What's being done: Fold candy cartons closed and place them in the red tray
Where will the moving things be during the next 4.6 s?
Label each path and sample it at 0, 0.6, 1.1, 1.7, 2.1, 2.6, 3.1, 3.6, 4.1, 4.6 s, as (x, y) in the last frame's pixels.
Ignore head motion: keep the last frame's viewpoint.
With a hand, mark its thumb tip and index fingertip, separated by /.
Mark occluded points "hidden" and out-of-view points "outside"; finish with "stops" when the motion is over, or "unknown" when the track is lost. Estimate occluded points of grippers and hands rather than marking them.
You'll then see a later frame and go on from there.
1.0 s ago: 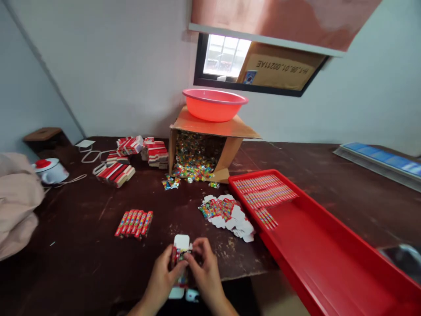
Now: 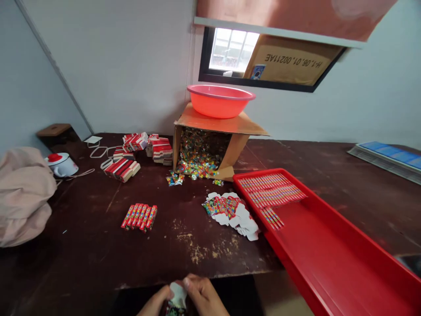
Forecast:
colorful red candy carton: (176, 305) (173, 283) (161, 269) (150, 251) (186, 254) (180, 255) (175, 256) (172, 260) (169, 245) (156, 213)
small clear candy packet: hidden hidden hidden (177, 223) (199, 240) (187, 240) hidden hidden hidden hidden
left hand: (175, 283)/(186, 289) (173, 261)/(178, 243) (159, 266)/(160, 248) (153, 254)/(157, 243) (192, 262)/(192, 242) (188, 263)/(186, 243) (172, 240)/(184, 250) (177, 245)/(183, 248) (174, 252)/(173, 235) (148, 250)/(150, 239)
right hand: (181, 280)/(176, 304) (180, 270)/(173, 254) (176, 209)/(172, 206) (177, 248)/(173, 226) (202, 244)/(200, 239) (189, 226)/(188, 231) (189, 241)/(185, 236) (180, 244)/(172, 247) (171, 237)/(168, 229) (180, 214)/(180, 207)

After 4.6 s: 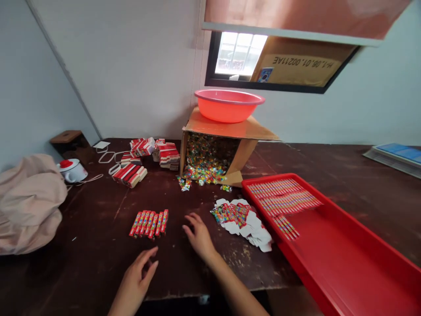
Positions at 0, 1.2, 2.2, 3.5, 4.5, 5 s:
colorful red candy carton: hidden (192, 273) outside (179, 274) (189, 271) (193, 274)
left hand: (158, 261)/(159, 250) (205, 289)/(200, 283) (188, 307)/(190, 303) (179, 280)/(179, 264) (193, 275)/(193, 256) (191, 264)/(196, 262)
right hand: (190, 223)/(188, 215) (192, 277)/(193, 273) outside/(191, 300) (189, 244)/(185, 241) (195, 258)/(194, 258) (194, 265)/(191, 256)

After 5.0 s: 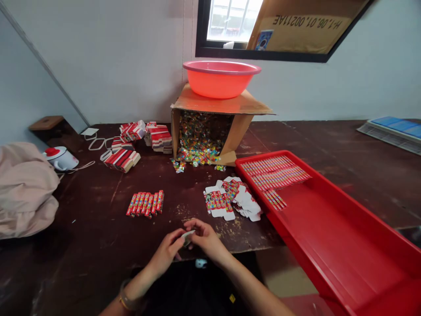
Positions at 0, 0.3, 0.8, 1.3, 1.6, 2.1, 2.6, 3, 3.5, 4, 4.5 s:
colorful red candy carton: (184, 241) (177, 243) (171, 243) (165, 200) stops
colorful red candy carton: hidden hidden hidden hidden hidden (206, 223) (185, 245) (186, 246) (190, 279) (185, 292) (180, 306)
left hand: (185, 235)/(190, 233) (179, 238)/(187, 231) (179, 235)/(182, 225) (170, 247)/(169, 230) (174, 248)/(175, 235) (192, 241)/(195, 236) (194, 254)/(192, 251) (199, 241)/(194, 241) (189, 261)/(191, 259) (184, 266)/(198, 265) (184, 287)/(194, 260)
right hand: (187, 235)/(184, 228) (182, 231)/(176, 230) (179, 233)/(173, 226) (167, 196)/(168, 190) (202, 218)/(202, 204) (209, 241)/(203, 236) (186, 244)/(187, 239) (190, 232)/(190, 225) (198, 256)/(196, 254) (188, 260)/(185, 275) (183, 290)/(173, 274)

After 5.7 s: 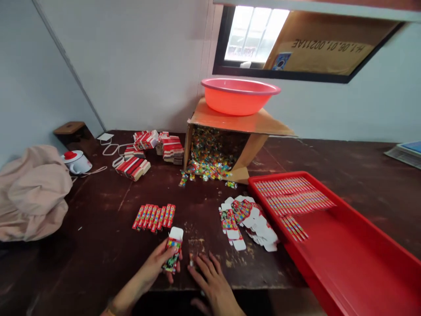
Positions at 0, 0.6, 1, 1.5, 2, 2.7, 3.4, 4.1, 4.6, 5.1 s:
colorful red candy carton: (172, 251) (189, 275) (189, 284) (189, 275) (187, 278) (181, 222) (176, 216) stops
colorful red candy carton: hidden hidden hidden hidden hidden hidden hidden (229, 227) (187, 264) (187, 287)
left hand: (176, 246)/(180, 246) (185, 258)/(194, 270) (186, 263)/(196, 280) (190, 269)/(190, 260) (189, 277)/(196, 261) (179, 254)/(173, 232) (183, 265)/(173, 243) (211, 285)/(213, 270) (198, 272)/(201, 261) (202, 298)/(196, 293)
right hand: (197, 292)/(190, 267) (195, 251)/(193, 256) (192, 265)/(192, 268) (193, 272)/(189, 264) (188, 265)/(183, 263) (183, 216)/(179, 211) (177, 213)/(181, 203) (232, 236)/(234, 223) (202, 263)/(198, 246) (198, 280)/(196, 283)

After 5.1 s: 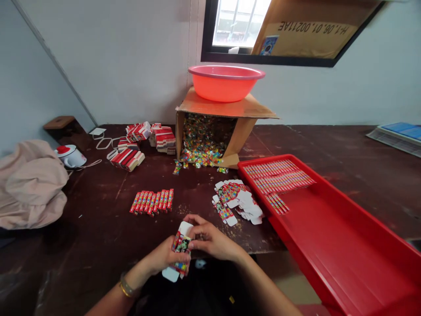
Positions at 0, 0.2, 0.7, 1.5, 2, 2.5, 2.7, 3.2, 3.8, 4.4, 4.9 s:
colorful red candy carton: (180, 251) (185, 247) (189, 282) (184, 286) (175, 261) (187, 245) (170, 235) (186, 230) (178, 236) (180, 237) (172, 242)
small clear candy packet: (177, 169) (177, 169) (177, 169) (177, 169) (177, 169) (176, 168) (181, 180) (203, 233) hidden hidden hidden
left hand: (192, 258)/(189, 257) (190, 239)/(187, 235) (190, 270)/(188, 269) (174, 278)/(186, 262) (174, 254)/(177, 241) (188, 259)/(189, 248) (174, 241)/(177, 231) (193, 234)/(191, 224) (175, 222)/(186, 230) (181, 234)/(187, 237) (180, 236)/(184, 227)
right hand: (188, 243)/(188, 246) (191, 233)/(193, 227) (195, 265)/(192, 258) (188, 277)/(177, 275) (183, 276)/(179, 250) (178, 174)/(172, 168) (181, 189)/(177, 181) (206, 235)/(203, 227) (189, 225)/(188, 222) (183, 238)/(173, 234) (181, 231)/(174, 224)

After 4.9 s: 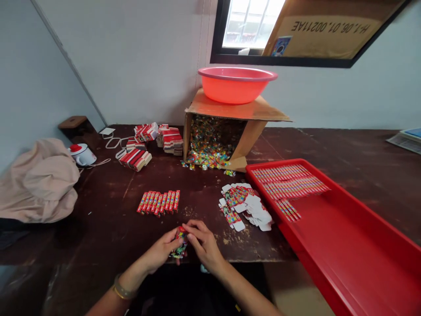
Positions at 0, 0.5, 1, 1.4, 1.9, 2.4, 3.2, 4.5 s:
colorful red candy carton: (179, 244) (181, 199) stops
colorful red candy carton: (232, 216) (232, 216) (225, 239) (204, 243) (199, 265) (197, 260) (193, 286) hidden
left hand: (186, 238)/(190, 230) (183, 243)/(183, 229) (195, 255)/(196, 248) (210, 244)/(212, 243) (206, 286)/(207, 279) (200, 251)/(193, 234) (190, 267)/(191, 258) unknown
right hand: (188, 233)/(181, 226) (182, 195)/(185, 189) (222, 263)/(217, 242) (204, 261)/(196, 258) (200, 268)/(201, 266) (204, 250)/(208, 249) (193, 280)/(189, 271) (198, 214)/(195, 206)

